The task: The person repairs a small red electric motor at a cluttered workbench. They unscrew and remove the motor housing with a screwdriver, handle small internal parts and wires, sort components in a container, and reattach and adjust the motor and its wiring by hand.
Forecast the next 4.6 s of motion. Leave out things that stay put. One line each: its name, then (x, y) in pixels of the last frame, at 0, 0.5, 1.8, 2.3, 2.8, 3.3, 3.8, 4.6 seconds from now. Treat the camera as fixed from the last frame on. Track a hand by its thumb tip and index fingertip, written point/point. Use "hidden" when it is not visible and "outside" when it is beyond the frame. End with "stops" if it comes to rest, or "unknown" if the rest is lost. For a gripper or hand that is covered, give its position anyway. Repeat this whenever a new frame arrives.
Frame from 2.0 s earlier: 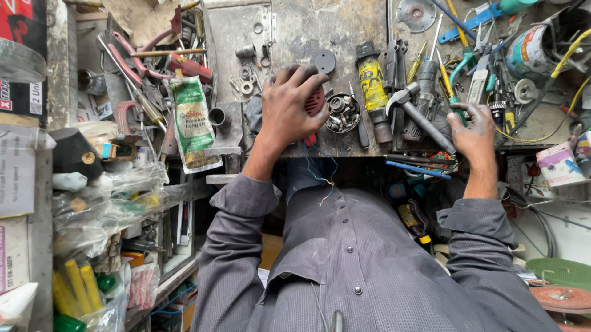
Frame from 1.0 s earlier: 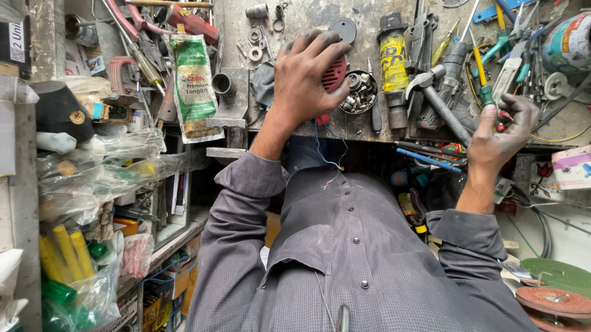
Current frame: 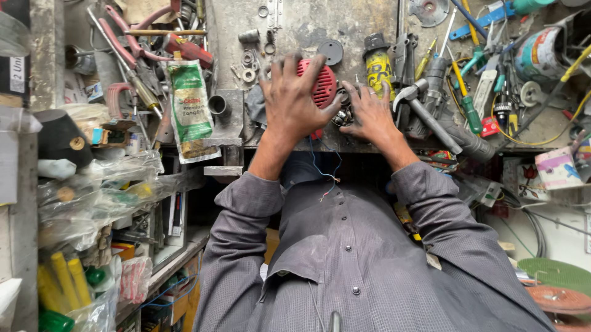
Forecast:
red electric motor: (317, 83) (316, 86) (313, 90) (314, 93) (328, 120) (315, 103) (311, 93) (297, 92)
round tin of small parts: (345, 107) (348, 97) (345, 86) stops
small carbon brush with brass end: hidden hidden hidden hidden hidden (378, 139) (387, 148) (406, 157)
left hand: (337, 101)/(319, 57) (339, 102)/(320, 58) (324, 116)/(322, 57) (327, 117)/(320, 58) (335, 140)/(341, 91) (323, 132)/(320, 69) (303, 127)/(323, 51) (319, 113)/(277, 57)
right hand: (341, 132)/(345, 81) (341, 123)/(354, 68) (341, 116)/(347, 56) (348, 129)/(348, 121) (346, 133)/(348, 120) (382, 144)/(379, 132) (391, 152)/(384, 145) (410, 156)/(409, 150)

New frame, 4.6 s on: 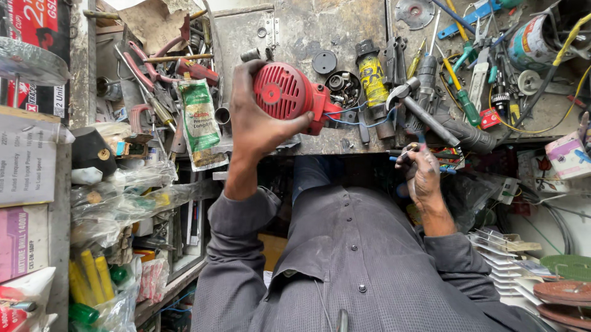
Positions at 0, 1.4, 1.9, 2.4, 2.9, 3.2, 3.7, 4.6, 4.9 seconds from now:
red electric motor: (284, 94) (271, 141) (278, 112) (275, 119) (283, 117) (283, 116) (286, 118) stops
small carbon brush with brass end: (407, 154) hidden (308, 100) (333, 116) (302, 125) hidden hidden hidden hidden
left hand: (306, 112)/(264, 64) (295, 152)/(243, 125) (295, 115)/(261, 85) (292, 121)/(259, 94) (296, 134)/(270, 91) (296, 135)/(273, 90) (300, 139)/(276, 89) (305, 138)/(278, 90) (305, 137)/(279, 92)
right hand: (411, 152)/(410, 147) (304, 102)/(305, 97) (307, 104)/(307, 100) (330, 124)/(331, 119) (307, 131)/(309, 124) (302, 131)/(301, 122) (303, 133)/(302, 123) (310, 133)/(312, 127) (308, 133)/(310, 126)

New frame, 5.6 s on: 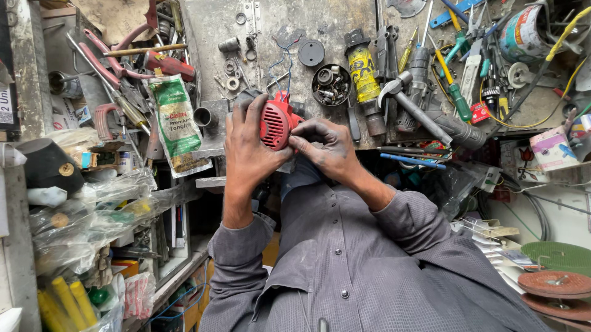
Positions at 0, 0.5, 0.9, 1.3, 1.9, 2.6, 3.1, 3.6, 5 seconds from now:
right hand: (296, 142)/(296, 135) (293, 141)/(293, 135) (350, 94)/(351, 90) (333, 98)/(334, 89) (332, 100)/(331, 93) (328, 102)/(320, 89) (340, 97)/(340, 88) (327, 103)/(322, 98) (347, 111)/(341, 120)

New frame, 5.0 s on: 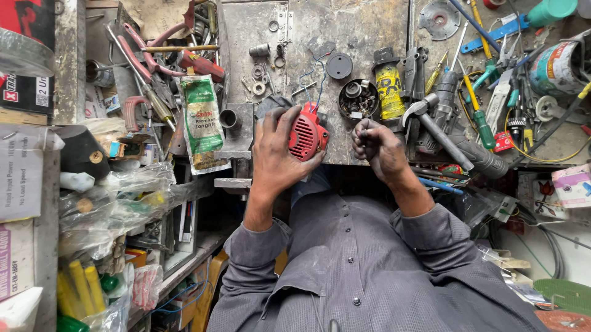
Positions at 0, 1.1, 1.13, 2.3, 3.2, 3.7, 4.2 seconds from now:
small black brush cap: (363, 138) (334, 146) (334, 146) (313, 151) (312, 150) hidden hidden
left hand: (320, 153)/(298, 106) (327, 151)/(302, 106) (326, 152)/(302, 105) (314, 159)/(298, 107) (314, 159)/(299, 107) (314, 157)/(297, 106) (319, 160)/(332, 137)
right hand: (369, 128)/(362, 135) (340, 149)/(335, 140) (339, 149)/(334, 141) (318, 153)/(314, 147) (319, 152)/(316, 147) (315, 150)/(315, 148) (319, 153)/(324, 152)

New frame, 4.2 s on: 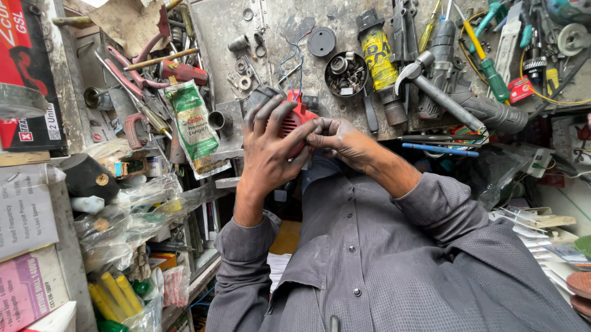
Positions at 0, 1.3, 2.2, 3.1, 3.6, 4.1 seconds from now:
green-handled screwdriver with yellow shaft: (476, 44) (473, 43) (367, 148) (370, 151) (372, 143) (373, 140)
left hand: (309, 146)/(315, 121) (308, 148)/(307, 134) (306, 146)/(304, 132) (310, 145)/(309, 133) stops
right hand: (312, 138)/(318, 136) (477, 75)/(489, 62) (394, 165)/(395, 145) (406, 167)/(409, 147) (405, 156)/(417, 137) (410, 152)/(410, 130)

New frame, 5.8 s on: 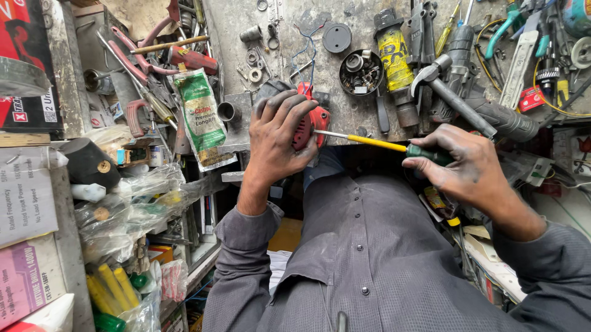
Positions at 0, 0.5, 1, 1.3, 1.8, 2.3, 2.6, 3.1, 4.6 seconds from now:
green-handled screwdriver with yellow shaft: (379, 144) (381, 146) (383, 149) (385, 153) (389, 152) (384, 156) (382, 154) (383, 157) (388, 147)
left hand: (313, 138)/(314, 102) (316, 135)/(317, 101) (315, 134)/(309, 96) (321, 135)/(317, 101) (327, 134)/(322, 100) (321, 135)/(318, 102) (320, 147)/(319, 102) (322, 138)/(319, 103) (326, 139)/(324, 103)
right hand: (409, 163)/(418, 142) (412, 164)/(420, 141) (422, 170)/(426, 148) (417, 158)/(417, 161) (421, 156)/(414, 177) (409, 161)/(409, 182) (410, 178)/(419, 163) (410, 178)/(408, 168) (420, 161)/(425, 152)

